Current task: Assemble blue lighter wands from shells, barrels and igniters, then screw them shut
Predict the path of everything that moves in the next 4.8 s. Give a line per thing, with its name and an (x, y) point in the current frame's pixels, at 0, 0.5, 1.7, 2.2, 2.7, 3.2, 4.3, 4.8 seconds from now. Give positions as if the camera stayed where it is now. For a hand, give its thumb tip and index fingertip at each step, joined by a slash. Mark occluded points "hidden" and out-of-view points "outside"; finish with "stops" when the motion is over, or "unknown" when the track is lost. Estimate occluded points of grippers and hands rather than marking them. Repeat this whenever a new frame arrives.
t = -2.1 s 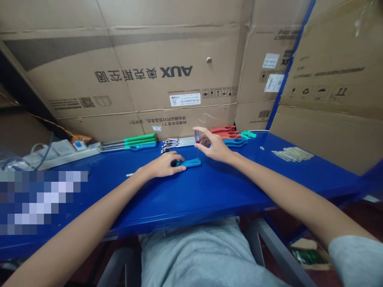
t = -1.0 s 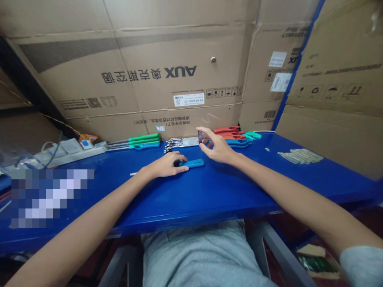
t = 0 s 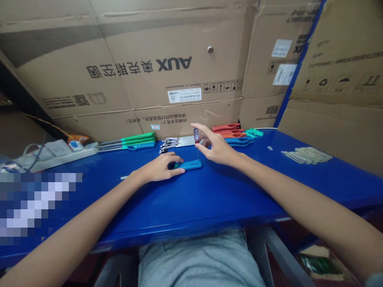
right hand: (198, 145)/(190, 125) (198, 142)/(190, 128) (190, 142)/(190, 135) (192, 141)/(188, 130) (194, 142)/(189, 129) stops

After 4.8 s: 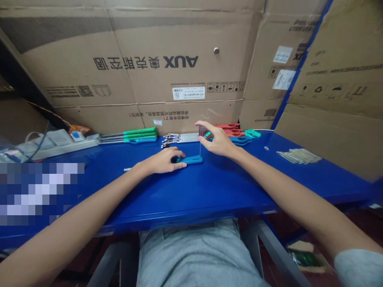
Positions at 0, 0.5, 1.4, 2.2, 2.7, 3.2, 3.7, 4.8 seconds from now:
blue lighter wand with metal barrel: (188, 160) (188, 160) (187, 157) (185, 153) (184, 154) (183, 148) (181, 144) (142, 130)
small red-handled screwdriver: (200, 137) (200, 137) (210, 135) (204, 150) (201, 152) (197, 161) (189, 163) (189, 163)
left hand: (188, 165)/(186, 159) (188, 165)/(186, 159) (185, 159)/(185, 159) (180, 152)/(183, 152) (177, 150)/(182, 154) (181, 157)/(176, 149) (176, 150)/(172, 150) (137, 134)/(136, 135)
right hand: (199, 138)/(194, 126) (196, 140)/(194, 130) (206, 138)/(205, 132) (207, 158)/(199, 153) (198, 159)/(189, 143) (193, 153)/(190, 144) (193, 153)/(190, 140) (196, 149)/(192, 145)

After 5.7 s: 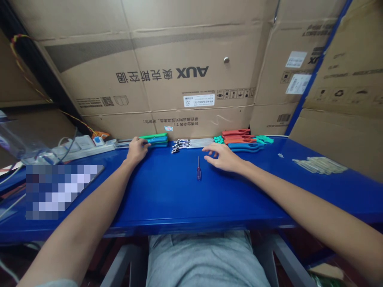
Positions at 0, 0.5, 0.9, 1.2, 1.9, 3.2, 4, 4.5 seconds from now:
small red-handled screwdriver: (199, 169) (199, 169) (199, 169) (199, 169) (199, 169) (199, 169) (201, 167) (212, 140)
blue lighter shell half: (244, 146) (244, 146) (244, 146) (244, 146) (244, 146) (221, 143) (192, 146) (180, 145)
blue lighter shell half: (244, 148) (244, 148) (244, 148) (244, 148) (244, 148) (221, 146) (192, 149) (181, 148)
left hand: (149, 144)/(149, 144) (150, 145)/(149, 145) (151, 145)/(149, 145) (151, 145)/(149, 145) (151, 145)/(149, 145) (201, 161)/(203, 153) (191, 152)/(186, 151) (179, 151)/(176, 155)
right hand: (205, 157)/(201, 154) (207, 156)/(201, 155) (206, 156)/(201, 155) (206, 157)/(201, 155) (206, 158)/(201, 155) (228, 143)/(225, 142) (193, 176)/(197, 171) (217, 144)/(218, 150)

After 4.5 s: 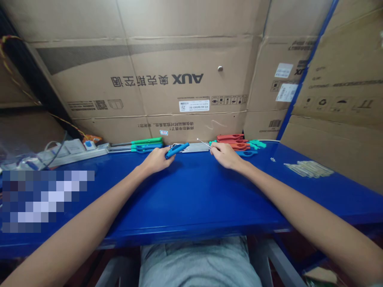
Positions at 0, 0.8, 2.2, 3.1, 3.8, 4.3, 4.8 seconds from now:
small red-handled screwdriver: (207, 144) (205, 163) (198, 156) (209, 148) (205, 148) (206, 152) (200, 160)
blue lighter shell half: (175, 150) (184, 159) (184, 151) (191, 156) (189, 156) (189, 156) (204, 176)
blue lighter shell half: (177, 152) (184, 162) (187, 160) (192, 171) (201, 175) stops
left hand: (174, 156)/(171, 160) (175, 163)/(174, 162) (186, 155)/(179, 161) (196, 167)/(189, 170) unknown
right hand: (212, 148)/(213, 155) (208, 165)/(217, 168) (198, 157)/(209, 164) (203, 149)/(205, 150) (203, 151)/(201, 151) (202, 155)/(206, 156) (196, 165)/(200, 166)

